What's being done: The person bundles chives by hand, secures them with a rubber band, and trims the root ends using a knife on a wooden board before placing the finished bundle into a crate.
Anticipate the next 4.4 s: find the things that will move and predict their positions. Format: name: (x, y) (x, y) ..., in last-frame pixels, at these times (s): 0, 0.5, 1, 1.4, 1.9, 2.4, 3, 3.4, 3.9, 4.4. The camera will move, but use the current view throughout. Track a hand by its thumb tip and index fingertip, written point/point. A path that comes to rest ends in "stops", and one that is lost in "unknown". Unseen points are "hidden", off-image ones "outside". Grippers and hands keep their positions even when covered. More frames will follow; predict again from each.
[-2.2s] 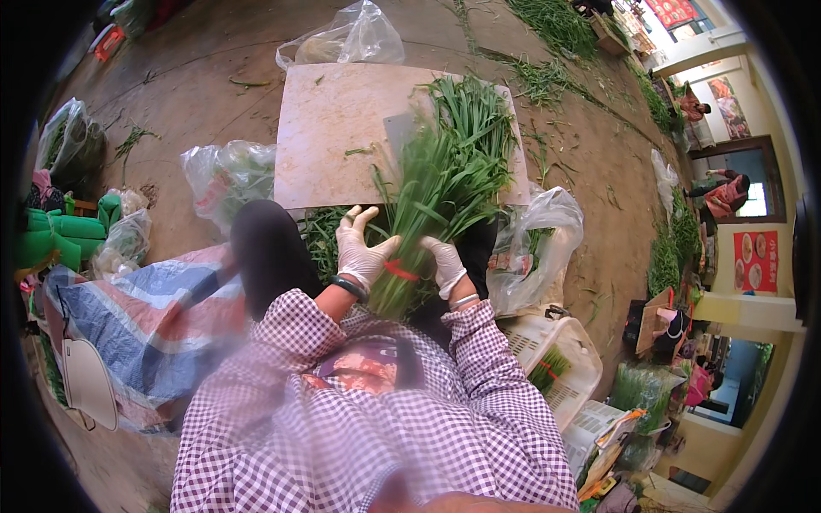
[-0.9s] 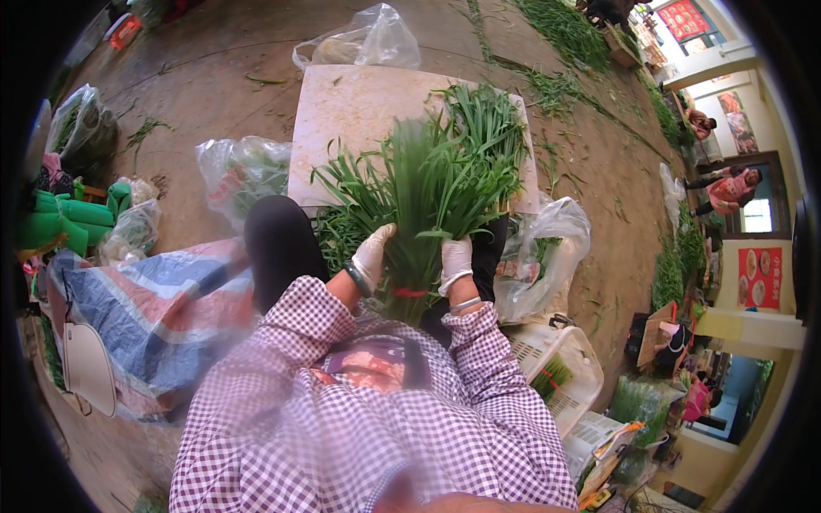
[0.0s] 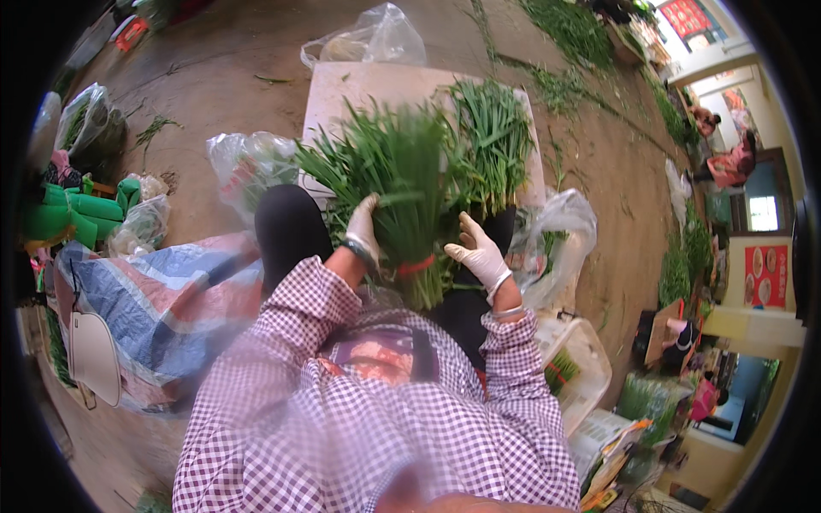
chive bundle tied with a red band: (405, 205) (431, 208) (426, 217) (392, 203) (376, 170) (441, 222) (483, 266) (508, 205) (564, 287) (567, 289)
left hand: (374, 193)/(396, 197) (392, 223)/(368, 180) (421, 258)/(448, 221) (411, 220)/(440, 201) (389, 188)/(403, 150) (446, 245)/(459, 214) (468, 274)/(487, 252) (507, 226)/(512, 180) (529, 302)/(572, 245) (541, 299)/(567, 257)
right hand: (439, 249)/(457, 213) (449, 249)/(433, 244) (454, 257)/(436, 254) (477, 266)/(468, 265) (451, 303)/(458, 282) (556, 239)/(562, 210) (531, 236)/(533, 203) (533, 260)/(541, 240) (593, 295)/(583, 268) (593, 294)/(590, 276)

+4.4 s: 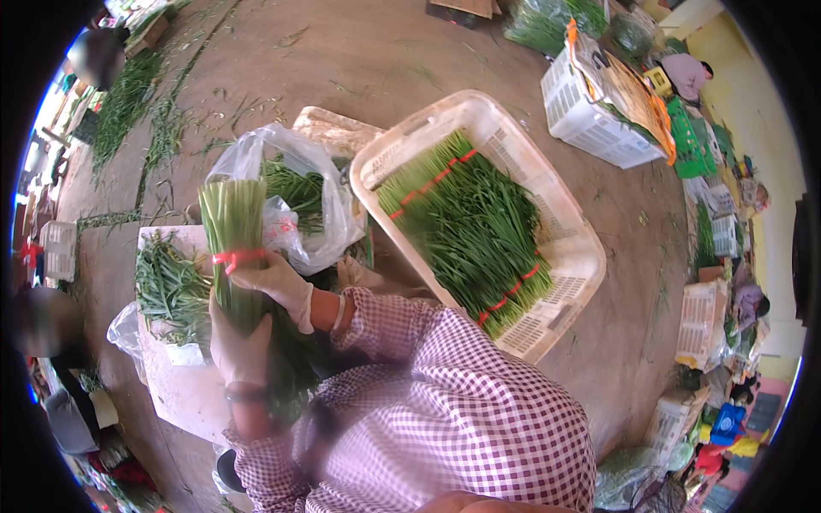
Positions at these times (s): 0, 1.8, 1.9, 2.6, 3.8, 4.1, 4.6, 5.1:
chive bundle tied with a red band: (246, 292) (521, 202) (521, 204) (523, 215) (522, 222) (513, 223) stops
left hand: (265, 318)/(217, 285) (237, 292)/(229, 258) (237, 292)/(230, 259) (253, 288)/(250, 260) (235, 317)/(228, 297) (231, 327)/(224, 309) (245, 322)/(238, 304) (244, 346)/(234, 331)
right hand: (234, 275)/(227, 259) (548, 242)/(558, 228) (549, 245)/(560, 231) (539, 263)/(552, 241) (492, 219)/(505, 200) (489, 214)/(501, 192) (463, 220)/(479, 200) (433, 244)/(437, 218)

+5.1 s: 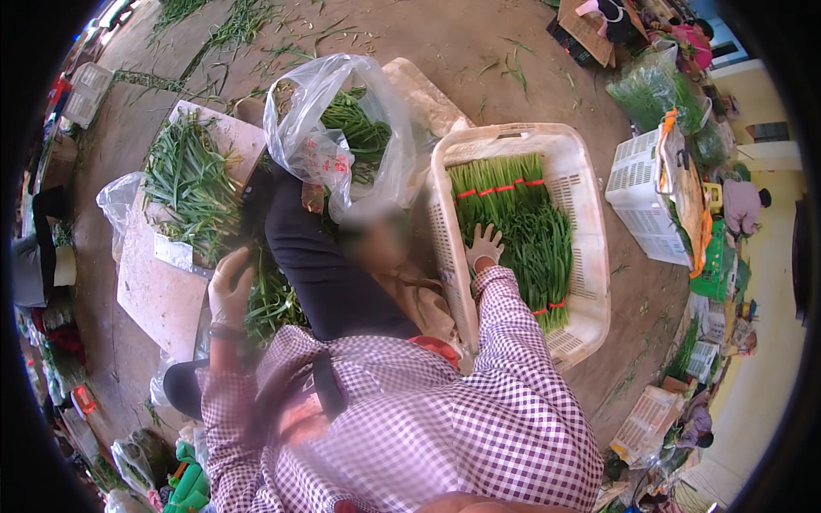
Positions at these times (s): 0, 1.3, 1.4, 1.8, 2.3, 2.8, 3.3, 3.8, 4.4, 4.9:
clear plastic bag with red print: (341, 137) (341, 135) (338, 131) (337, 132) (336, 142) (323, 130) (318, 122) (312, 125) (305, 161) (306, 162)
loose bunch of untrimmed chives: (355, 131) (355, 131) (355, 131) (355, 131) (355, 131) (355, 131) (370, 121) (352, 135) (350, 143) (343, 146)
left hand: (247, 272)/(243, 252) (242, 221)/(241, 203) (258, 186)/(253, 172) (310, 145)/(283, 143) (281, 133)/(282, 131) (279, 120)/(282, 118) (278, 113)/(277, 107) (269, 85)/(272, 96) (208, 97)/(207, 105) (279, 118)/(271, 102)
right hand: (464, 245)/(479, 223) (366, 190)/(372, 178) (346, 178)/(362, 159) (310, 172)/(311, 165) (327, 134)/(332, 132) (335, 145)/(341, 107) (342, 138)/(351, 109) (347, 141)/(353, 123) (352, 163)/(351, 127) (350, 167)/(340, 141)

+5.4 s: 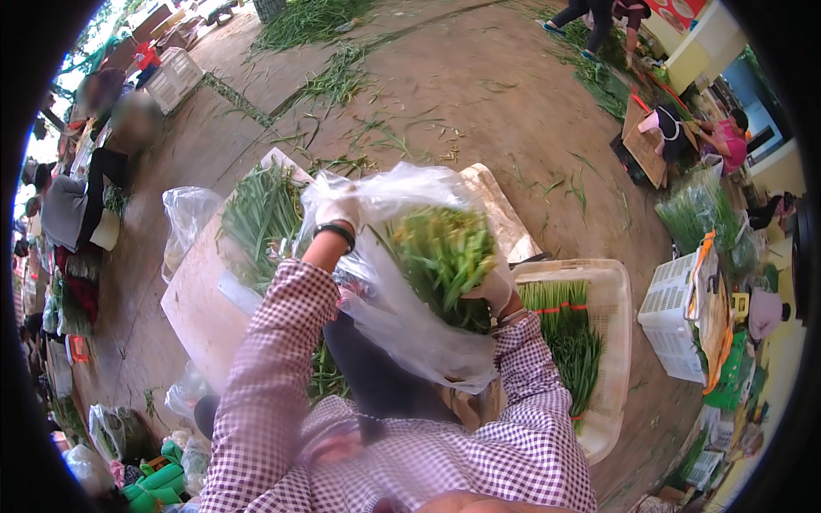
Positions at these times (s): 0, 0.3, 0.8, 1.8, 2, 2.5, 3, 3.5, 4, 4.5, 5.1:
clear plastic bag with red print: (391, 272) (412, 274) (411, 264) (404, 302) (403, 305) (455, 270) (453, 283) (430, 282) (443, 288) (399, 262) (485, 218)
loose bunch of untrimmed chives: (444, 263) (481, 251) (492, 240) (443, 233) (418, 229) (257, 264) (219, 342) (231, 326) (219, 334) stops
left hand: (351, 194)/(350, 192) (389, 249)/(388, 244) (420, 281)/(414, 279) (459, 292)/(446, 249) (438, 282)/(437, 249) (246, 273)/(252, 265) (225, 347)/(205, 340) (254, 337)/(235, 340) (237, 353)/(210, 352) (343, 283)/(309, 247) (411, 206)/(413, 211)
right hand: (460, 291)/(459, 245) (492, 263)/(484, 244) (515, 236)/(508, 220) (463, 232)/(443, 219) (450, 216)/(435, 205) (432, 252)/(438, 242) (446, 258)/(442, 255) (411, 299)/(409, 290) (428, 288)/(424, 286) (394, 121)/(381, 109) (553, 91)/(525, 66)

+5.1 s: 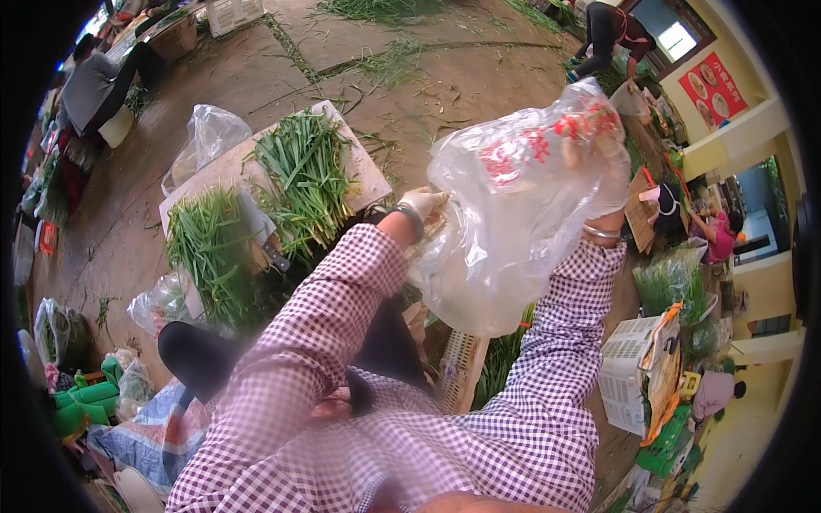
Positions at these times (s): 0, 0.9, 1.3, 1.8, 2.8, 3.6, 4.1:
clear plastic bag with red print: (513, 205) (474, 211) (471, 213) (487, 186) (450, 231) (378, 264) (299, 260)
left hand: (441, 185)/(440, 190) (465, 162)/(461, 164) (474, 145)/(481, 134) (440, 167)/(442, 164) (447, 224)/(436, 169) (379, 282)/(353, 214) (267, 264)/(274, 234)
right hand: (602, 127)/(587, 107) (492, 188)/(520, 163) (520, 175)/(519, 160) (549, 141)/(541, 138) (467, 179)/(467, 168) (339, 266)/(322, 235) (297, 247)/(292, 200)

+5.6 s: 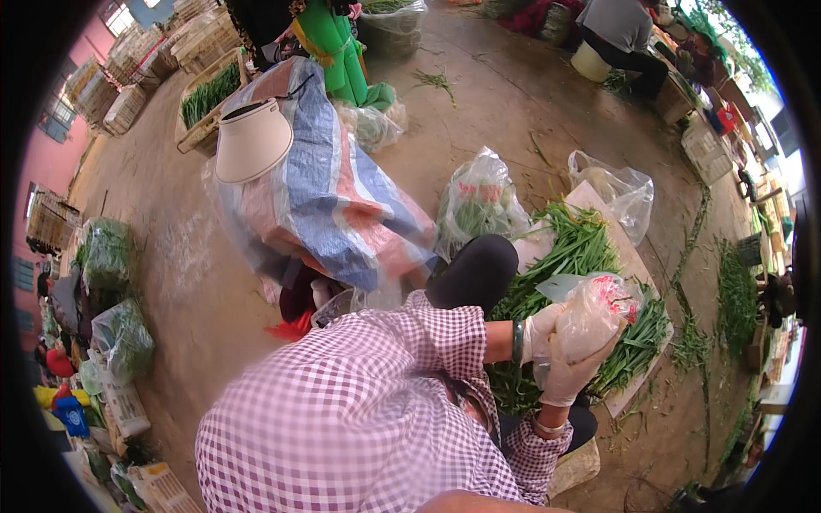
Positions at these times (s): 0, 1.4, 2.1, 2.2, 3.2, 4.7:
clear plastic bag with red print: (593, 312) (469, 132) (338, 113) (338, 117) (358, 163) (358, 163)
left hand: (585, 304)/(602, 316) (465, 137)/(472, 139) (336, 110)/(322, 103) (336, 117)/(324, 108) (372, 189)/(366, 188) (588, 299)/(599, 295)
right hand: (557, 336)/(622, 321) (494, 216)/(506, 170) (546, 266)/(552, 248) (545, 267)/(550, 249) (532, 304)/(531, 294) (613, 394)/(623, 396)

